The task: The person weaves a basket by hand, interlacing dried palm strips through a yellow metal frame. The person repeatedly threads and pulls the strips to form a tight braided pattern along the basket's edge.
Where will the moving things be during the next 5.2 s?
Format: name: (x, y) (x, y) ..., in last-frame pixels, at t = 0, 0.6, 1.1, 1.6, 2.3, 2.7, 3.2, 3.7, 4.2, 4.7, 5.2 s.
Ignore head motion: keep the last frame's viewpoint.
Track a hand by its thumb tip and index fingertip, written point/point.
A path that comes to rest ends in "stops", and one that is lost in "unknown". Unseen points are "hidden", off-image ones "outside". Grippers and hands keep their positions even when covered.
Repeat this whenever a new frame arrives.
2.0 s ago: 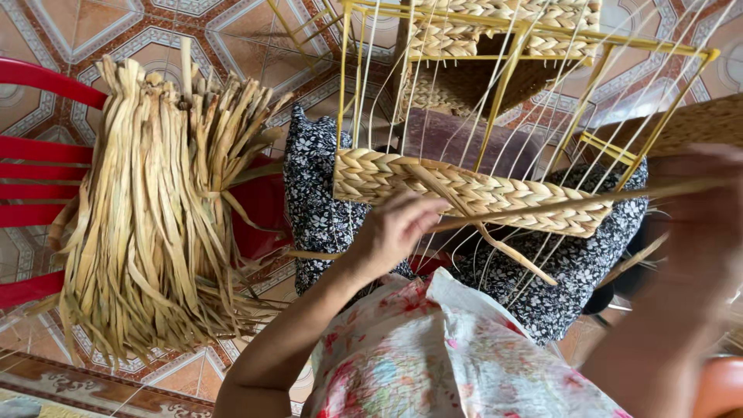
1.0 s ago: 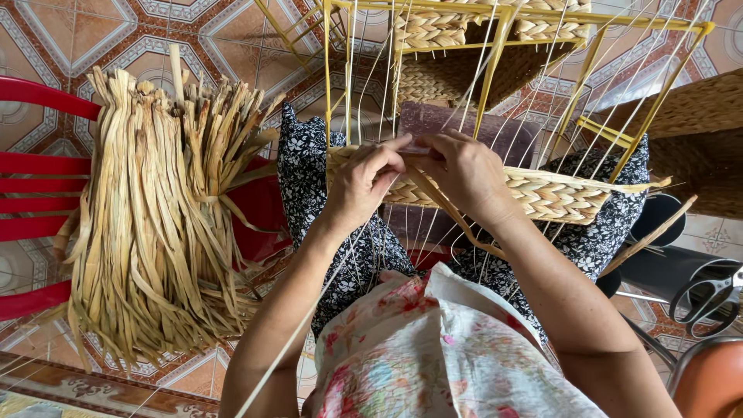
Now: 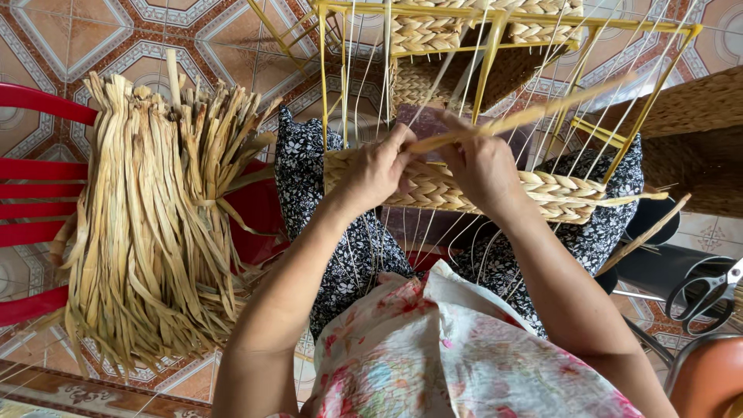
long dried palm strip with bent tip: (557, 199) (545, 211) (549, 214) (560, 148) (553, 166) (538, 212) (532, 217) (533, 211) (534, 204) (534, 204) (572, 195)
short dried palm strip: (517, 118) (492, 171) (484, 170) (553, 218) (478, 238) (479, 227) (495, 167) (514, 92) (486, 78) (563, 175) (537, 175)
left hand: (412, 148)/(412, 144) (424, 161)/(433, 153) (413, 154)/(418, 125) (433, 152)/(425, 157) (437, 161)/(434, 166) (447, 145)/(449, 151) (450, 140)/(453, 127) (452, 160)/(442, 165) (460, 156)/(460, 154) (450, 141)/(460, 141) (477, 169)/(490, 155)
right hand: (448, 139)/(446, 118) (486, 175)/(491, 160) (450, 195)/(462, 180) (452, 177)/(446, 166) (502, 184)/(481, 183) (469, 170)/(470, 159) (473, 211)/(479, 206) (463, 136)/(457, 123) (492, 139)/(501, 106) (547, 171)/(541, 172) (567, 176)/(563, 173)

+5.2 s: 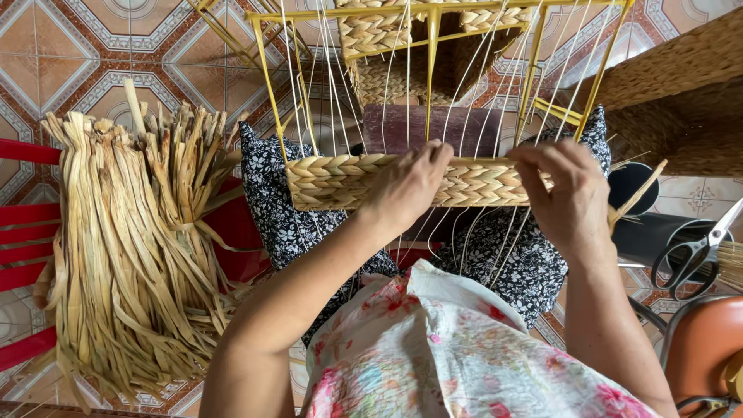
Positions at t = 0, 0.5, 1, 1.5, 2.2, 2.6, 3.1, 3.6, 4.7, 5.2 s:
long dried palm strip with bent tip: (499, 181) (534, 168) (525, 165) (543, 184) (564, 188) (562, 184) (560, 180) (601, 139) (535, 165) (560, 207)
short dried palm strip: (488, 161) (488, 184) (488, 206) (489, 236) (522, 143) (500, 163) (501, 173) (502, 183) (502, 183) (513, 141)
left hand: (433, 161)/(443, 146) (437, 157)/(437, 153) (441, 166)/(453, 154) (445, 163)/(449, 157) (448, 143)/(452, 150) (454, 137)/(461, 141) (474, 158)/(471, 156) (459, 151)/(463, 150) (454, 127)/(450, 124) (485, 152)/(482, 151)
right hand: (518, 158)/(514, 155) (458, 127)/(457, 130) (506, 180)/(514, 152) (470, 224)/(459, 214) (478, 156)/(470, 153) (510, 166)/(527, 164) (523, 166)/(526, 160) (545, 108)/(540, 117) (550, 185)/(558, 159) (499, 151)/(499, 127)

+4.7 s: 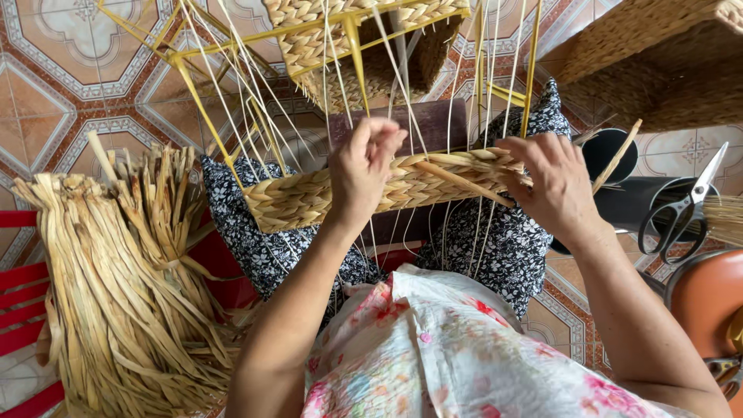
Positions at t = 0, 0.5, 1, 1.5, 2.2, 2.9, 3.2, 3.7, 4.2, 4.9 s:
yellow metal basket frame with woven band: (385, 176) (383, 176) (382, 174) (388, 182) (385, 185) (372, 179) (371, 182) (379, 192) (380, 191) (383, 187)
long dried palm strip with bent tip: (493, 156) (525, 194) (525, 194) (525, 194) (477, 188) (457, 177) (453, 179) (474, 192) (505, 212) (505, 212)
short dried palm strip: (464, 183) (465, 136) (471, 147) hidden hidden hidden hidden hidden hidden hidden
long pale dried palm strip: hidden hidden hidden hidden (84, 280) (70, 222) (54, 227) (441, 216) (474, 167) (538, 173)
left hand: (400, 132)/(397, 129) (437, 151)/(435, 150) (444, 143)/(448, 144) (324, 154)/(328, 134) (100, 272)/(98, 274) (77, 236)/(69, 230) (49, 234)/(44, 227) (420, 236)/(419, 220) (432, 175)/(428, 161) (438, 187)/(431, 180)
right hand: (505, 176)/(508, 149) (452, 147)/(449, 123) (481, 151)/(499, 140) (523, 159)/(528, 153) (511, 176)/(508, 172) (468, 176)/(464, 171) (465, 177)/(463, 170) (500, 196)/(493, 201) (670, 184)/(675, 182) (452, 171)/(450, 152)

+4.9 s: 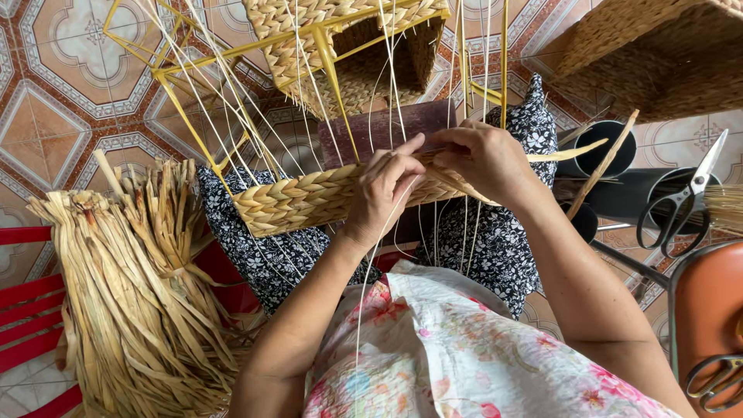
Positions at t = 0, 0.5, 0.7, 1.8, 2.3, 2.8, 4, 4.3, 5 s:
long dried palm strip with bent tip: (470, 189) (462, 184) (538, 151) (521, 201) (543, 145) (541, 144) (497, 169) (507, 173) (591, 104)
long pale dried palm strip: (522, 158) (574, 141) (587, 149) (520, 148) (589, 170) hidden (611, 167) (575, 137) (588, 160)
left hand: (424, 176)/(416, 169) (431, 149)/(430, 145) (440, 150)/(435, 159) (448, 138)/(450, 143) (456, 156)/(461, 119) (448, 154)/(450, 150) (469, 137)/(471, 139) (450, 139)/(447, 126) (464, 141)/(461, 138)
right hand: (438, 160)/(436, 141) (466, 191)/(471, 177) (490, 156)/(487, 147) (523, 149)/(524, 141) (483, 170)/(487, 156) (467, 141)/(470, 119) (484, 161)/(489, 147) (506, 171)/(518, 164) (495, 121)/(487, 124)

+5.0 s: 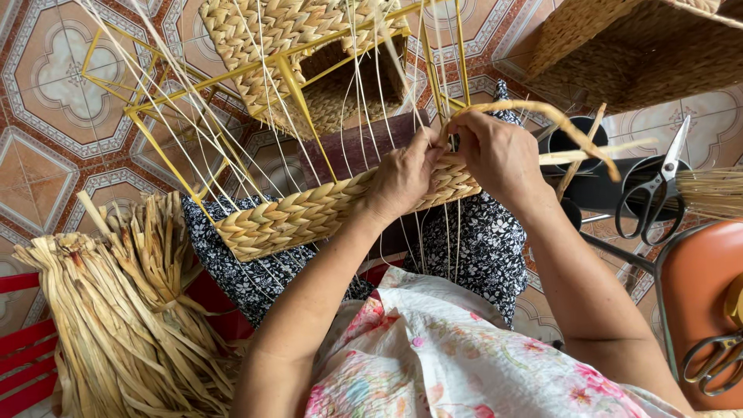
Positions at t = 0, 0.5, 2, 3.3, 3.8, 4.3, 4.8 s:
long dried palm strip with bent tip: (540, 109) (525, 98) (498, 151) (532, 110) (515, 153) (499, 163) (517, 168)
long pale dried palm strip: (557, 157) (570, 183) (514, 195) (437, 99) (448, 111) (469, 125) (563, 145)
left hand: (437, 148)/(435, 145) (433, 149)/(438, 148) (437, 149)/(437, 124) (420, 152)/(424, 146) (206, 223)/(209, 204) (199, 229)/(209, 214) (204, 228)/(211, 213)
right hand: (463, 128)/(457, 130) (502, 113)/(491, 117) (498, 194)/(501, 178) (485, 130)/(484, 123) (513, 118)/(508, 122) (511, 123)/(507, 121) (592, 118)/(576, 117)

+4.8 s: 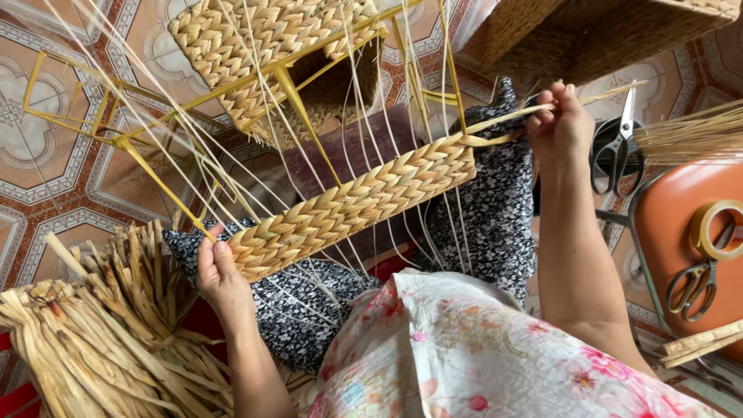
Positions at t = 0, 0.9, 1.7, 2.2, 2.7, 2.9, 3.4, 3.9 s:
yellow metal basket frame with woven band: (346, 195) (329, 208) (337, 191) (343, 188) stops
long dried palm strip with bent tip: (511, 136) (493, 158) stops
long pale dried palm strip: (551, 106) (523, 79) stops
thin white reed string: hidden hidden hidden (521, 97) (538, 167) (428, 192) (398, 225) (377, 215)
left hand: (216, 244)/(220, 228) (212, 257)/(205, 242) (240, 230)/(241, 222) (292, 209)/(298, 200) (495, 200)/(510, 176) (367, 195)/(370, 163) (368, 187)/(386, 165) (340, 172)/(365, 172)
right hand: (569, 79)/(555, 82) (700, 142)/(705, 127) (533, 86)/(538, 90) (523, 88)/(520, 85) (527, 212)/(515, 208) (483, 193)/(457, 187) (400, 223)/(394, 234) (396, 238)/(390, 229)

